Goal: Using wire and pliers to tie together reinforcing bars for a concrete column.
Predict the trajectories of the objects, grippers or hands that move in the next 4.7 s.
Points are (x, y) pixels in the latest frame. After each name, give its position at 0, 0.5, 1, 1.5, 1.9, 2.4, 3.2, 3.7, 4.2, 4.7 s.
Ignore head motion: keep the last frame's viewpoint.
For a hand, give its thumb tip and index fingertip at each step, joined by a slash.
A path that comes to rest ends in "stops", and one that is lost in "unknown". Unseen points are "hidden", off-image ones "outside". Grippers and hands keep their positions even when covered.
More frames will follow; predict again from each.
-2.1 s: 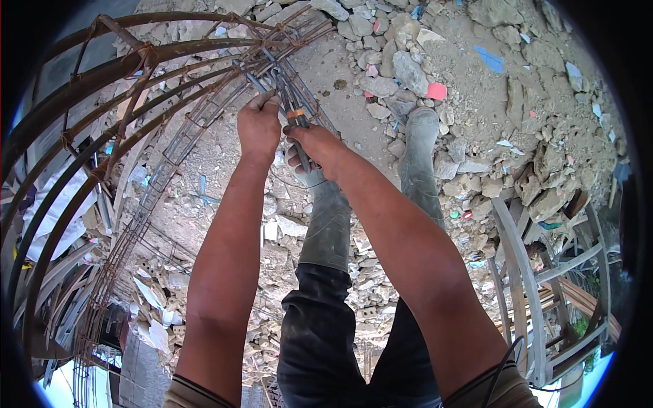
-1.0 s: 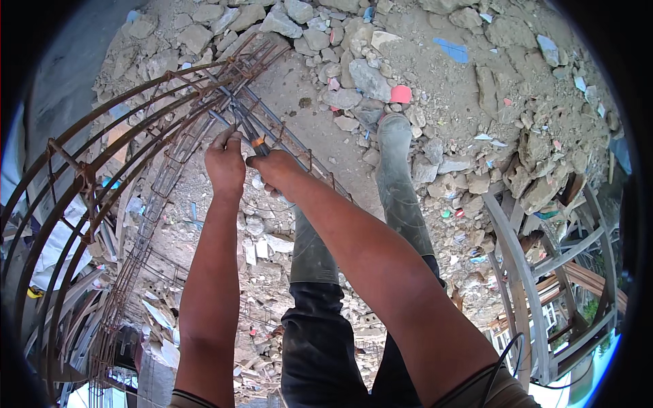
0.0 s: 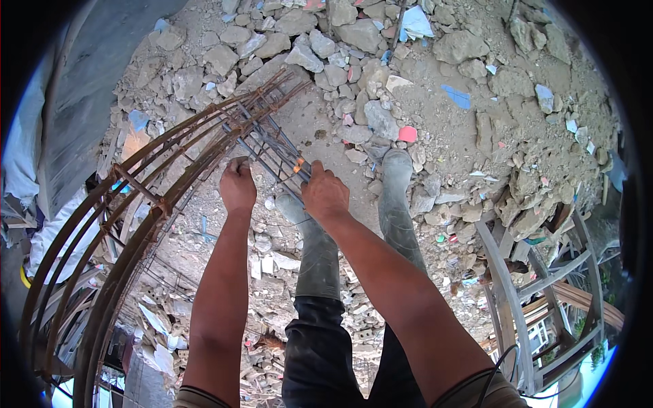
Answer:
pliers with orange-banded handles: (297, 164) (414, 212) (520, 246) hidden hidden hidden hidden (386, 364) (254, 152) (321, 180)
thin tie wire: (262, 207) (225, 272) (253, 392) (269, 385) (317, 364) hidden hidden hidden (206, 275) (200, 272)
left hand: (244, 163)/(242, 160) (168, 246)/(168, 243) (233, 391)/(236, 385) (271, 394)/(271, 384) (320, 373)/(321, 365) (293, 369)/(296, 362) (223, 353)/(226, 345) (211, 262)/(217, 254) (247, 272)/(254, 265) (255, 270)/(261, 261)
right hand: (308, 184)/(319, 174) (415, 230)/(418, 224) (525, 267)/(520, 256) unknown

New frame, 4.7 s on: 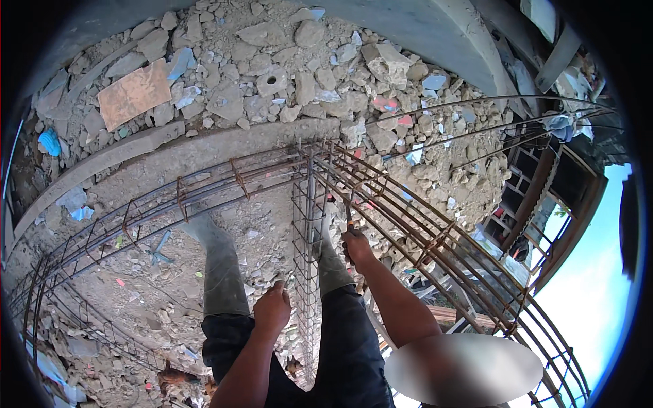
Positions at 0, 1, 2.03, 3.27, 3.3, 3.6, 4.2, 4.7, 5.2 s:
pliers with orange-banded handles: (350, 225) (366, 253) (443, 242) (391, 278) (391, 276) (382, 245) (381, 210) stops
thin tie wire: (184, 303) (193, 307) (269, 392) (345, 367) (347, 366) (379, 348) (415, 339) (447, 361) (460, 369)
left hand: (284, 293)/(280, 285) (284, 282)/(283, 272) (280, 399)/(274, 391) (341, 389)/(333, 383) (344, 388)/(336, 383) (380, 376)/(370, 373) (416, 356)/(404, 364) (469, 353)/(460, 363) (459, 368)/(455, 365)
right hand: (343, 233)/(342, 236) (366, 272)/(367, 262) (456, 275)/(454, 273) (411, 303)/(409, 294) (411, 300)/(409, 291) (406, 268)/(403, 260) (415, 337)/(411, 331) (429, 372)/(423, 370) (454, 378)/(449, 375)

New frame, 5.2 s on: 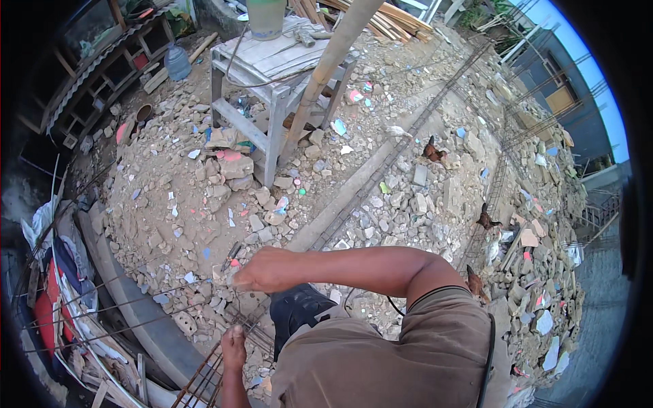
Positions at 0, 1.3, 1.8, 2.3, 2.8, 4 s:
thin tie wire: (238, 305) (227, 329) (219, 344) (230, 342) (246, 333) (255, 371)
left hand: (239, 326)/(241, 336) (282, 357)/(286, 355) (282, 369)/(289, 363) (280, 372)/(286, 366) (260, 339)/(262, 335) (265, 383)/(276, 382)
right hand: (252, 275)/(256, 270) (171, 279)/(178, 270) (160, 315)/(160, 308) (177, 296)/(177, 291) (234, 323)/(236, 322) (229, 353)/(234, 351)

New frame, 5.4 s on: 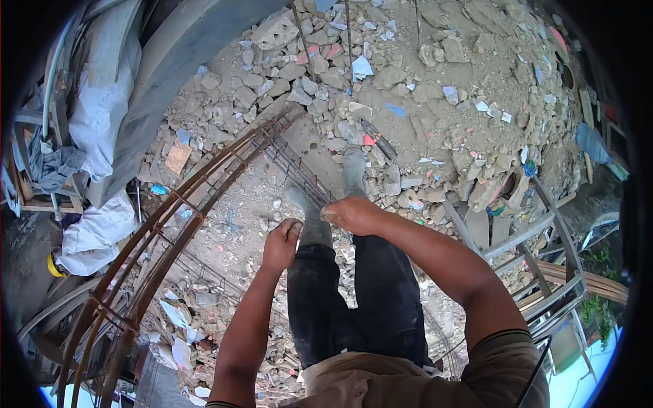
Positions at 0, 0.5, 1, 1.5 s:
pliers with orange-banded handles: (379, 140) (381, 126) (381, 143) (303, 144)
thin tie wire: (311, 219) (273, 205) (311, 186) (336, 181)
left hand: (301, 226)/(302, 224) (275, 215)/(277, 215) (303, 176)/(299, 173) (297, 135)/(302, 141)
right hand: (331, 220)/(328, 214) (376, 141)/(385, 123) (373, 158)/(377, 149) (306, 155)/(303, 152)

